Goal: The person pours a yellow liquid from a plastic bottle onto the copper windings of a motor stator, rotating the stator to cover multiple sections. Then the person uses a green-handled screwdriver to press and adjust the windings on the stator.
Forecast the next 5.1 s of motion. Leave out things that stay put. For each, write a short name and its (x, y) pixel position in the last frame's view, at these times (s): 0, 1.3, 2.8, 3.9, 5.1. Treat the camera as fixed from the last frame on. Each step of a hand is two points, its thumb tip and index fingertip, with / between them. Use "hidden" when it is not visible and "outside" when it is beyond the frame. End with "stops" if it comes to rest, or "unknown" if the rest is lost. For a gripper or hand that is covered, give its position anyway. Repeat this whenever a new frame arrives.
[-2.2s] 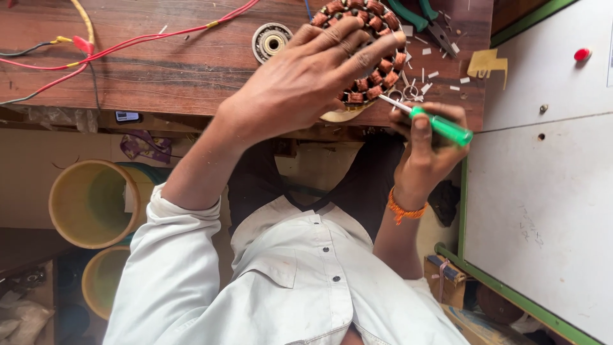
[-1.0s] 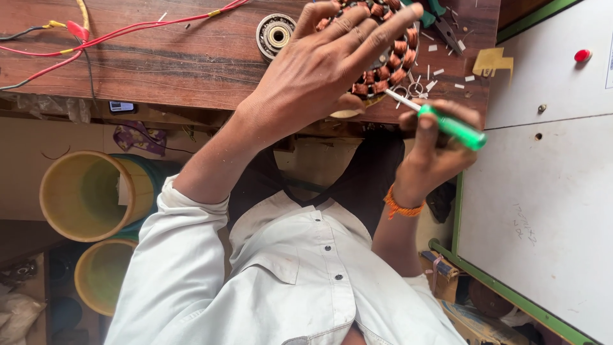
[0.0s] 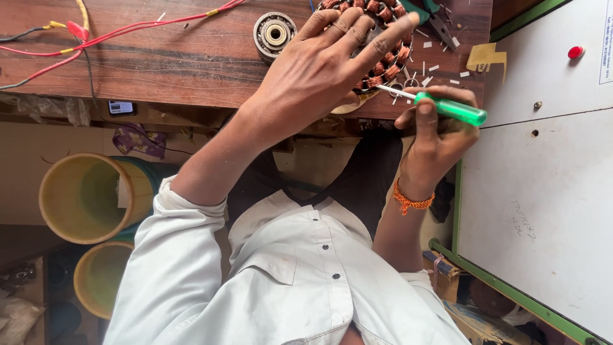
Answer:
green-handled screwdriver: (432, 103) (445, 93) (411, 107) (428, 92) (425, 89)
left hand: (369, 75)/(403, 22) (353, 72)/(395, 23) (341, 87)/(400, 26) (344, 67)/(393, 16) (348, 86)/(402, 13)
right hand: (427, 101)/(432, 97) (436, 92)/(444, 81) (398, 105)/(413, 96) (428, 85)/(427, 72) (424, 82)/(425, 68)

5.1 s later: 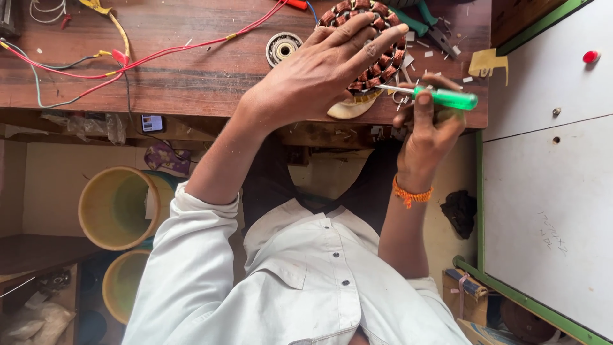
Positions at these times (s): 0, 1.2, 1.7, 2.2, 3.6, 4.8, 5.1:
green-handled screwdriver: (427, 94) (426, 87) (423, 102) (433, 90) (437, 104) (434, 97) (434, 96)
left hand: (354, 96)/(398, 25) (355, 92)/(395, 30) (344, 88)/(383, 29) (353, 85)/(379, 9) (350, 89)/(385, 28) (360, 85)/(390, 22) (342, 90)/(395, 47)
right hand: (425, 87)/(427, 75) (420, 82)/(422, 72) (423, 104)/(423, 91) (419, 90)/(427, 79) (435, 104)/(437, 94) (425, 92)/(428, 83) (430, 92)/(434, 78)

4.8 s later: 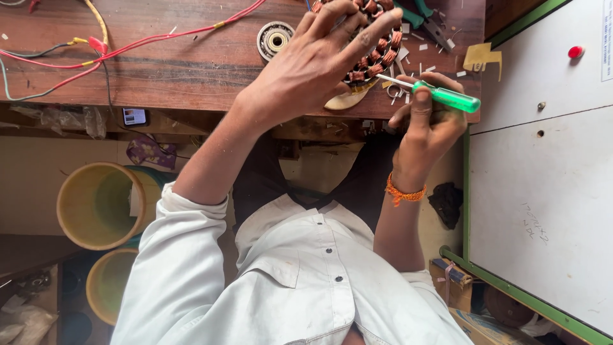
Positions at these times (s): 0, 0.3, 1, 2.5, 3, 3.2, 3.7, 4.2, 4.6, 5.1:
green-handled screwdriver: (429, 91) (429, 90) (397, 117) (434, 80) (435, 96) (424, 100) (421, 95) (421, 110) (427, 94) (423, 73)
left hand: (354, 78)/(388, 12) (336, 82)/(392, 39) (350, 72)/(381, 7) (339, 71)/(383, 6) (350, 84)/(385, 9) (352, 78)/(381, 5) (339, 103)/(390, 38) (356, 87)/(376, 11) (351, 76)/(387, 13) (323, 70)/(382, 17)
right hand: (421, 86)/(424, 77) (426, 86)/(430, 71) (387, 107)/(396, 97) (427, 79)/(430, 67) (435, 94)/(435, 81) (412, 96)/(417, 88) (416, 96)/(414, 85) (412, 107)/(416, 94) (418, 89)/(419, 80) (422, 72)/(416, 61)

